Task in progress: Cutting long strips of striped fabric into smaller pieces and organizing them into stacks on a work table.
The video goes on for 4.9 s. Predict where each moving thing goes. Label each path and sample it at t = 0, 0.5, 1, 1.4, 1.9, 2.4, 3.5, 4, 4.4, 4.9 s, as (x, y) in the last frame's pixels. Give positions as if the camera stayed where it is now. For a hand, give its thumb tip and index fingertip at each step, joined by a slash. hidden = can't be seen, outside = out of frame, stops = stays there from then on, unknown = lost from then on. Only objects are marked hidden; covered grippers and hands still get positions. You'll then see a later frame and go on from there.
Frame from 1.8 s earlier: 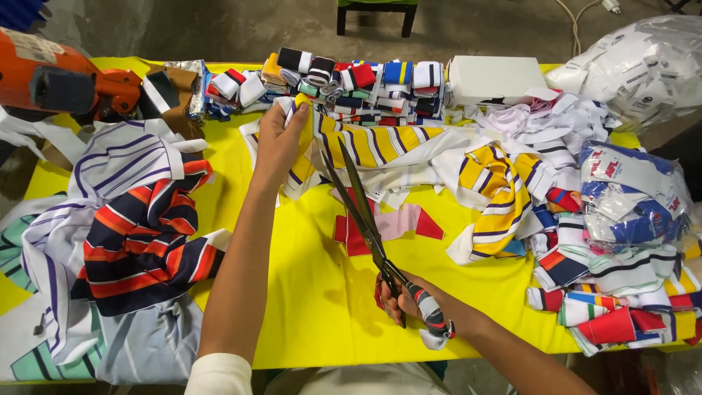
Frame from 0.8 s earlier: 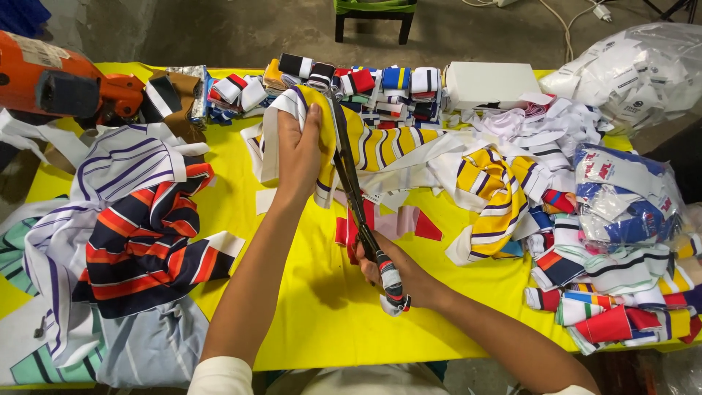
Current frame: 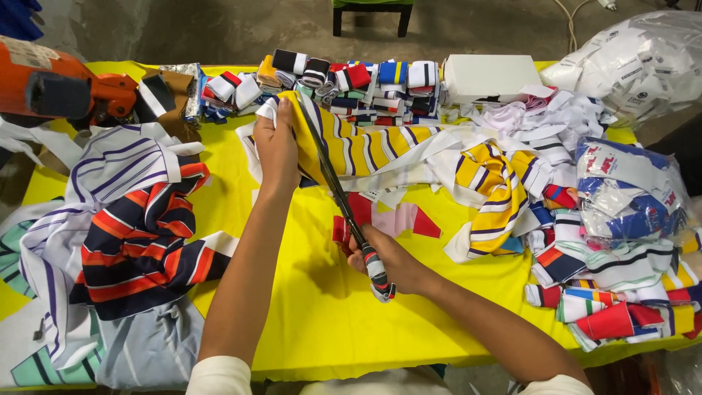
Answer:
left hand: (285, 98)/(291, 100) (312, 112)/(307, 91) (319, 108)/(311, 101) (288, 98)/(298, 103) (311, 105)/(292, 93) (337, 127)/(309, 101) (315, 105)/(297, 93) (315, 101)/(296, 87) (306, 104)/(291, 86) (296, 107)/(280, 88)
right hand: (362, 223)/(350, 233) (355, 232)/(354, 233) (354, 255)/(356, 240) (348, 247)/(353, 241) (349, 268)/(357, 247) (359, 269)/(358, 246) (363, 254)/(357, 245) stops

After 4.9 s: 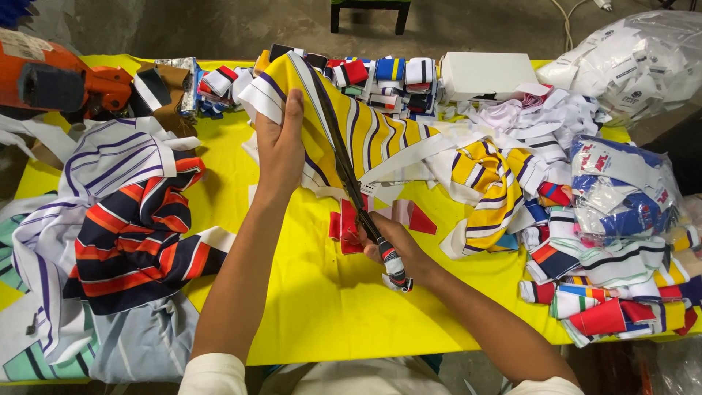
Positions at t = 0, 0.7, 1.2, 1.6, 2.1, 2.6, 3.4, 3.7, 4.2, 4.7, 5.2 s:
large black tailor's scissors: (360, 208) (358, 208) (359, 208) (359, 208) (362, 205) (363, 205) (365, 204) (365, 204) (382, 225) (383, 252) (382, 250)
yellow, white and navy striped fabric: (366, 139) (365, 137) (365, 137) (366, 137) (369, 141) (372, 140) (373, 139) (375, 138) (364, 139) (357, 149) (351, 152)
left hand: (294, 100)/(277, 82) (294, 100)/(280, 77) (294, 96)/(280, 78) (293, 97)/(274, 79) (321, 99)/(294, 75) (328, 105)/(299, 82) (324, 106)/(296, 81) (321, 104)/(295, 78) (284, 90)/(287, 72) (286, 96)/(274, 82) (254, 114)/(250, 112)
right hand: (359, 248)/(358, 239) (360, 244)/(360, 244) (358, 241)/(361, 244) (357, 241)/(362, 245) (361, 239)/(365, 241) (361, 240)/(367, 244) (363, 236)/(370, 243) (363, 235)/(369, 240) (387, 274)/(399, 253) (422, 245)/(417, 215) (454, 148)/(448, 135)

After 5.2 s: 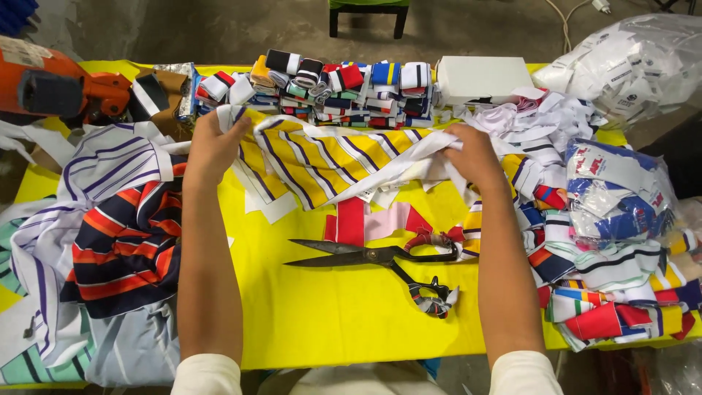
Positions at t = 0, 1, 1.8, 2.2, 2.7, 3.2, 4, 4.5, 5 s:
yellow, white and navy striped fabric: (346, 157) (365, 152) (368, 157) (353, 154) (364, 135) (363, 133) (384, 125) stops
white printed garment label: hidden hidden hidden hidden (359, 180) (360, 173) (363, 160) (346, 150) (370, 142)
left hand: (249, 120)/(245, 118) (282, 145)/(284, 130) (298, 156)/(298, 138) (286, 151)/(288, 140) (320, 166)/(319, 134) (306, 138)/(309, 131) (354, 179)/(340, 116) (336, 149)/(342, 135) (326, 150)/(340, 134)
right hand: (449, 153)/(443, 140) (448, 135)/(429, 128) (433, 149)/(420, 138) (398, 162)/(409, 150) (437, 110)/(432, 110) (431, 127)/(426, 124) (393, 147)/(383, 139) (408, 142)/(389, 139) (398, 136)/(392, 132)

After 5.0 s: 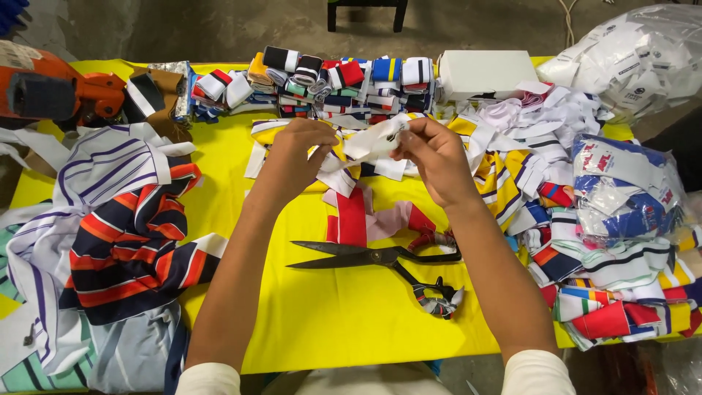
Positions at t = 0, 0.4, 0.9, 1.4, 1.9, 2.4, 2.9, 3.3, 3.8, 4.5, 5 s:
white printed garment label: (373, 142) (379, 153) (382, 183) (382, 174) (393, 148) (382, 150) (376, 145) (385, 145) (359, 164) (376, 149) (581, 54)
left hand: (328, 150)/(342, 134) (377, 179)/(377, 122) (365, 162)/(373, 154) (377, 181)/(382, 168) (351, 151)/(361, 144) (334, 139)/(344, 148) (330, 135)/(337, 141) (342, 150)/(349, 140) (355, 167)/(364, 156) (370, 162)/(377, 152) (359, 163)/(362, 148)
right hand: (402, 135)/(396, 131) (396, 147)/(393, 132) (379, 167)/(376, 149) (406, 126)/(406, 139) (428, 150)/(423, 151) (428, 160)/(431, 164) (423, 152)/(425, 157) (434, 136)/(430, 134) (363, 178)/(360, 173) (376, 168)/(383, 147) (584, 63)/(595, 54)

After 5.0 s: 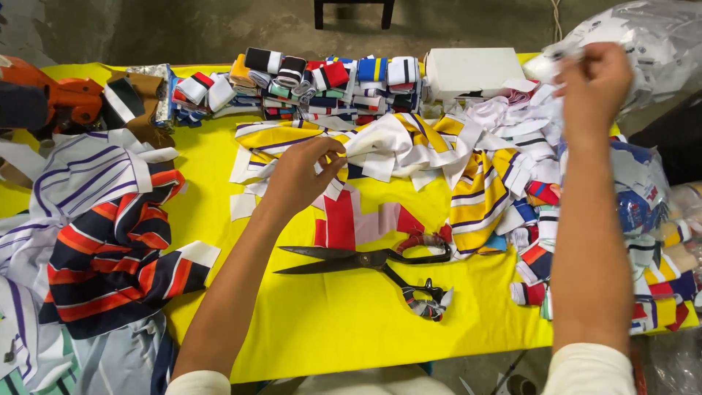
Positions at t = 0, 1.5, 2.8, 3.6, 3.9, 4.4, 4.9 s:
yellow, white and navy striped fabric: (367, 143) (367, 143) (367, 143) (367, 143) (367, 143) (319, 163) (310, 165)
clear plastic bag of white labels: (636, 53) (575, 84) (571, 77) (587, 84) (590, 88) stops
left hand: (344, 167)/(346, 151) (336, 170)/(339, 159) (336, 171)/(340, 161) (335, 170)/(338, 162) (335, 171)/(339, 161) (314, 174)/(301, 144) (281, 157)/(255, 174)
right hand: (567, 61)/(577, 53) (541, 103)/(574, 108) (514, 80)/(571, 31) (567, 106)/(580, 106) (496, 139)/(491, 107) (409, 172)/(416, 142) (390, 154)/(390, 130)

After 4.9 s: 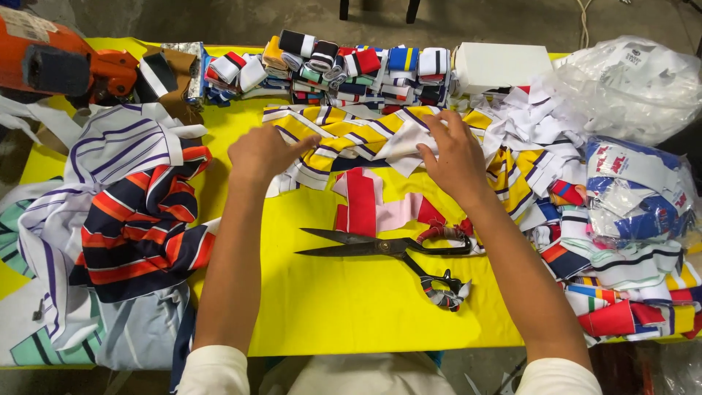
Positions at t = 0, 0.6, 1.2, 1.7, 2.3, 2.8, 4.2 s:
large black tailor's scissors: (392, 247) (392, 247) (391, 246) (394, 245) (396, 233) (375, 220) (364, 204)
yellow, white and navy striped fabric: (371, 136) (375, 131) (383, 134) (385, 137) (388, 136) (393, 132) (386, 137)
left hand: (313, 139)/(285, 155) (278, 104)/(284, 115) (306, 121)/(306, 128) (302, 121)/(288, 124) (305, 110)/(299, 113) (311, 83)/(310, 89) (325, 78)/(316, 88)
right hand: (421, 143)/(423, 120) (427, 161)/(426, 139) (443, 285)/(426, 246) (449, 267)/(429, 245) (415, 259)/(402, 263) (392, 241)/(377, 249) (367, 206)/(364, 221)

